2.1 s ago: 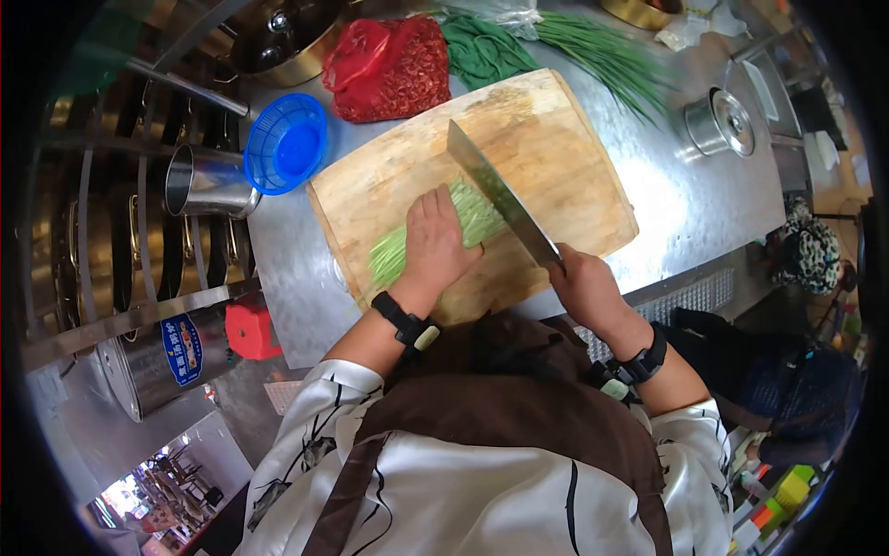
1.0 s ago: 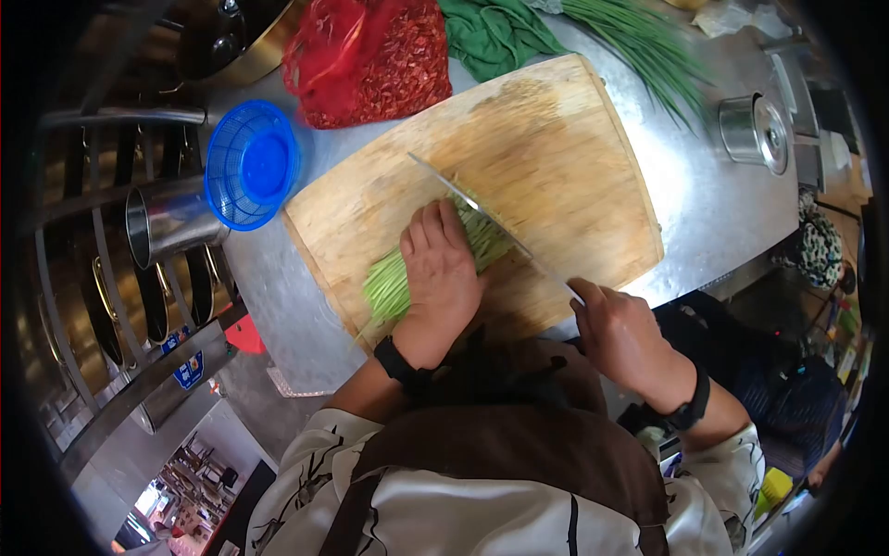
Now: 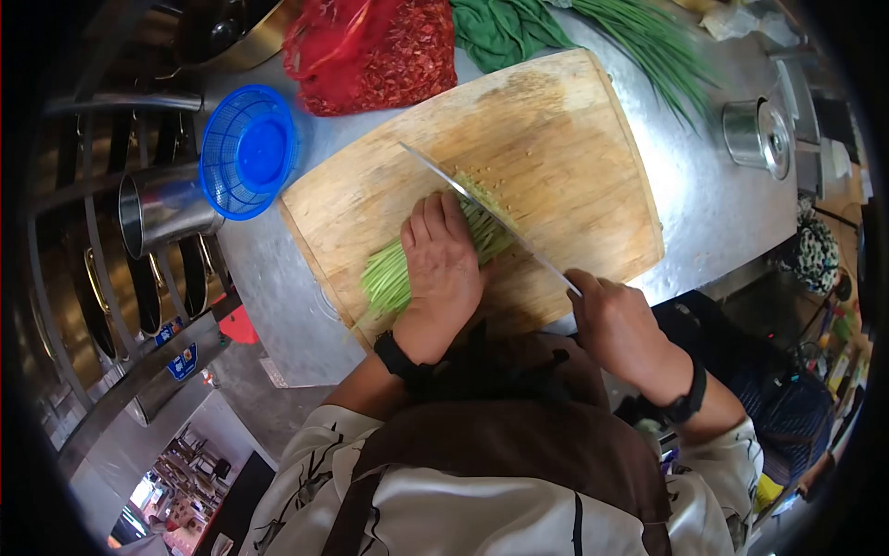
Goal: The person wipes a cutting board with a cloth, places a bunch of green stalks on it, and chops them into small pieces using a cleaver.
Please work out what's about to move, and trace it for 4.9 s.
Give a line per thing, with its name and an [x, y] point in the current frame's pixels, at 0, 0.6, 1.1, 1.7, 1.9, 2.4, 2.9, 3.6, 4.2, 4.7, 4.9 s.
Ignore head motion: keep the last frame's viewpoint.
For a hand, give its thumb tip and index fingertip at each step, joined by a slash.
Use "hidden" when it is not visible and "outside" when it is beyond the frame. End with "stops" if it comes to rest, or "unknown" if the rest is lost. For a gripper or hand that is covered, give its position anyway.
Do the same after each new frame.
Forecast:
steel cleaver: [483, 208] [499, 239] [486, 224] [487, 218] [502, 250] [469, 204] [489, 240] [458, 192] [500, 246] [481, 217] [466, 190]
right hand: [581, 300]/[575, 283] [608, 341]/[604, 309] [590, 315]/[586, 295] [594, 322]/[593, 296] [608, 351]/[604, 321] [555, 282]/[553, 268] [599, 340]/[595, 317] [541, 269]/[543, 260] [605, 347]/[601, 325] [573, 307]/[571, 297] [547, 271]/[548, 262]

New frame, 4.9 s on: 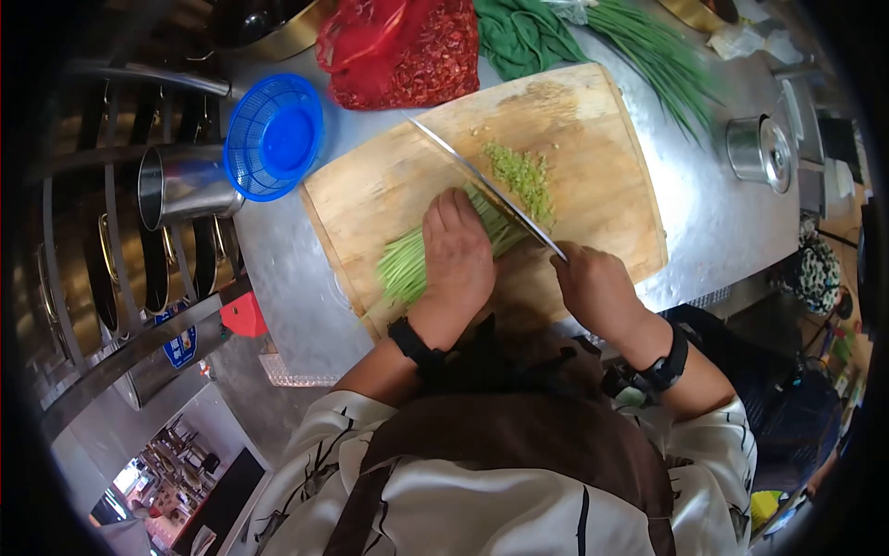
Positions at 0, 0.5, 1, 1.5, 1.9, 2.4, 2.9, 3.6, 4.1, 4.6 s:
steel cleaver: [485, 185] [504, 230] [470, 180] [506, 220] [496, 210] [493, 168] [506, 234] [489, 196] [497, 223] [486, 177]
left hand: [493, 251]/[461, 190] [500, 257]/[466, 197] [493, 246]/[461, 188] [502, 257]/[457, 193] [501, 252]/[460, 193] [507, 264]/[455, 188] [497, 264]/[455, 195] [495, 256]/[453, 197] stops
right hand: [557, 264]/[558, 257] [600, 329]/[598, 312] [543, 259]/[550, 259] [594, 322]/[597, 310] [578, 307]/[581, 298] [561, 272]/[568, 270] [593, 332]/[596, 322] [572, 301]/[576, 293] [584, 323]/[588, 320] [557, 274]/[565, 273]

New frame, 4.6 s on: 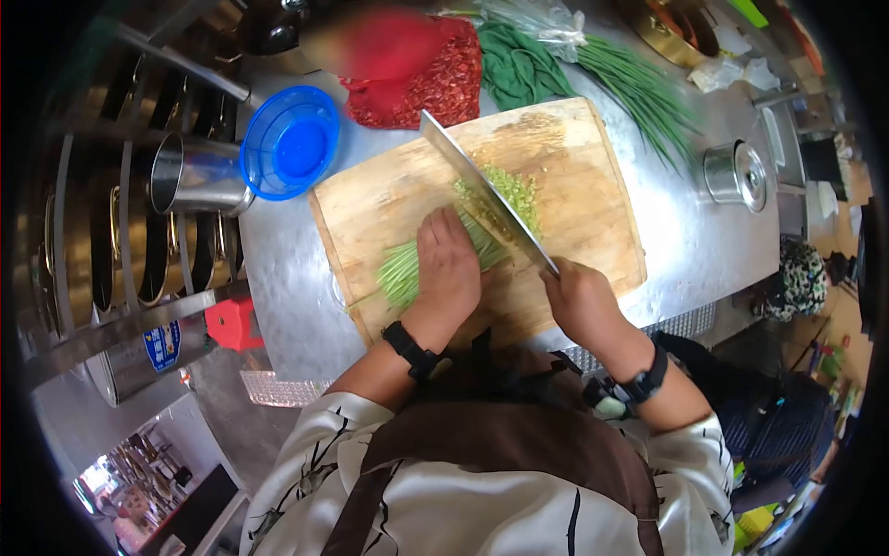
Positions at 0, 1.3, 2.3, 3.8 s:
steel cleaver: [483, 189] [487, 229] [467, 185] [490, 241]
left hand: [488, 265]/[452, 208] [488, 267]/[445, 210] [499, 280]/[444, 200] [484, 279]/[441, 215]
right hand: [544, 276]/[551, 276] [560, 319]/[567, 317] [525, 267]/[533, 269] [570, 328]/[577, 324]

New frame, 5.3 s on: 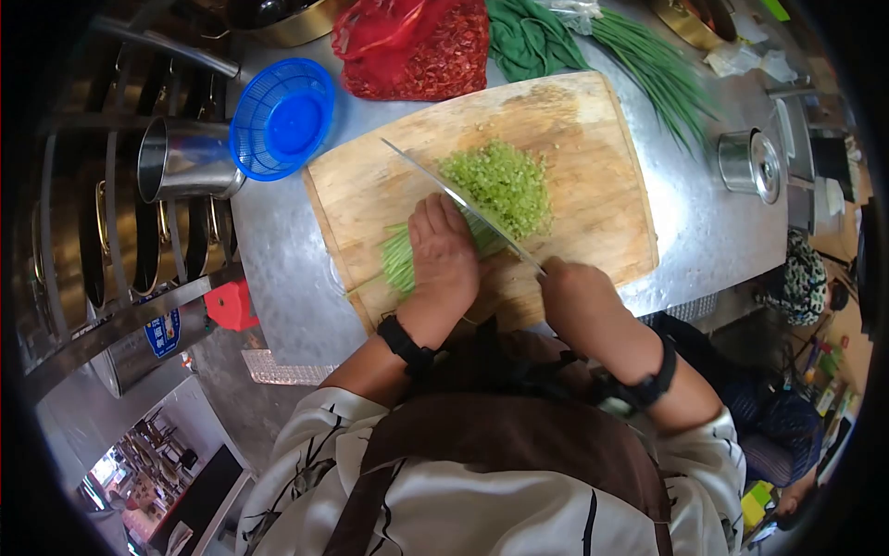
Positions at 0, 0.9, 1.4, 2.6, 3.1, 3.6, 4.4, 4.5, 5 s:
steel cleaver: [461, 199] [483, 222] [477, 172] [476, 163] [493, 222] [453, 184] [487, 220] [468, 204] [486, 202]
right hand: [539, 281]/[548, 279] [566, 314]/[575, 311] [539, 263]/[548, 265] [536, 262]/[546, 262] [569, 318]/[578, 319] [515, 261]/[527, 264] [559, 312]/[569, 315] [537, 289]/[547, 293] [558, 304]/[571, 307]

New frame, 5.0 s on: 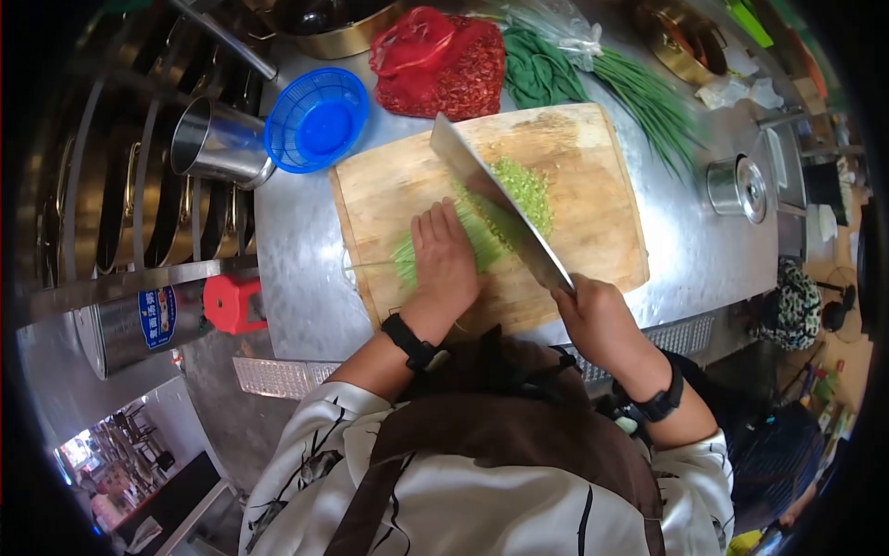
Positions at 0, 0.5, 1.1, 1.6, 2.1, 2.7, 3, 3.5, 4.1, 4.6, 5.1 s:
steel cleaver: [497, 200] [488, 222] [493, 203] [488, 220] [483, 187] [483, 221] [454, 183] [493, 235] [456, 181] [492, 233] [491, 229]
right hand: [557, 290]/[568, 296] [553, 306]/[565, 310] [555, 296]/[567, 302] [551, 305]/[560, 308] [538, 274]/[550, 281] [546, 304]/[558, 309] [508, 254]/[519, 261] [557, 321]/[567, 323] [507, 255]/[518, 259] [555, 321]/[566, 323] [555, 315]/[565, 315]

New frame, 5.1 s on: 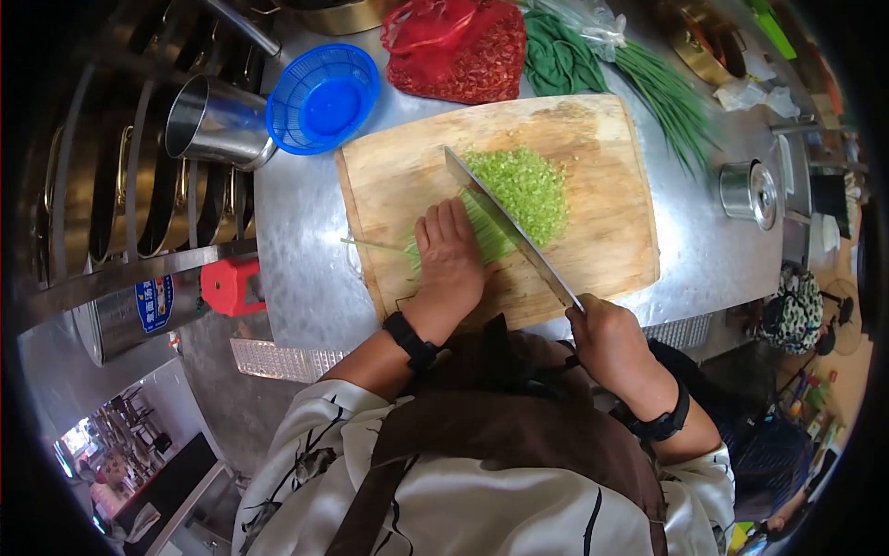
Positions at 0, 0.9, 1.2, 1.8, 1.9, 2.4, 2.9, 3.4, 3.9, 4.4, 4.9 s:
steel cleaver: [508, 222] [512, 224] [467, 183] [507, 227] [506, 223] [502, 166] [571, 189] [559, 187] [557, 189] [566, 197] [566, 197]
bunch of pale green stalks: [458, 238] [460, 233] [461, 233] [460, 243] [460, 240] [468, 238] [477, 242] [444, 268] stops
single thin green stalk: [371, 243] [371, 243] [371, 243] [371, 243] [371, 243] [371, 243] [371, 243] [371, 243] [377, 255] [418, 270] [474, 280]
left hand: [493, 263]/[455, 197] [492, 263]/[457, 198] [494, 259]/[458, 197] [492, 261]/[457, 200] [493, 262]/[458, 201] [490, 261]/[458, 196] [475, 258]/[439, 190] [418, 229]/[406, 189] [365, 260]/[372, 253] [401, 275]/[410, 266] [465, 280]/[465, 279]
right hand: [572, 316]/[582, 316] [574, 315]/[584, 314] [529, 266]/[538, 271] [567, 315]/[577, 317] [568, 314]/[578, 316] [544, 244]/[554, 255] [590, 245]/[591, 256] [590, 248]/[606, 239] [586, 254]/[602, 231] [538, 293]/[535, 271] [483, 283]/[489, 285]

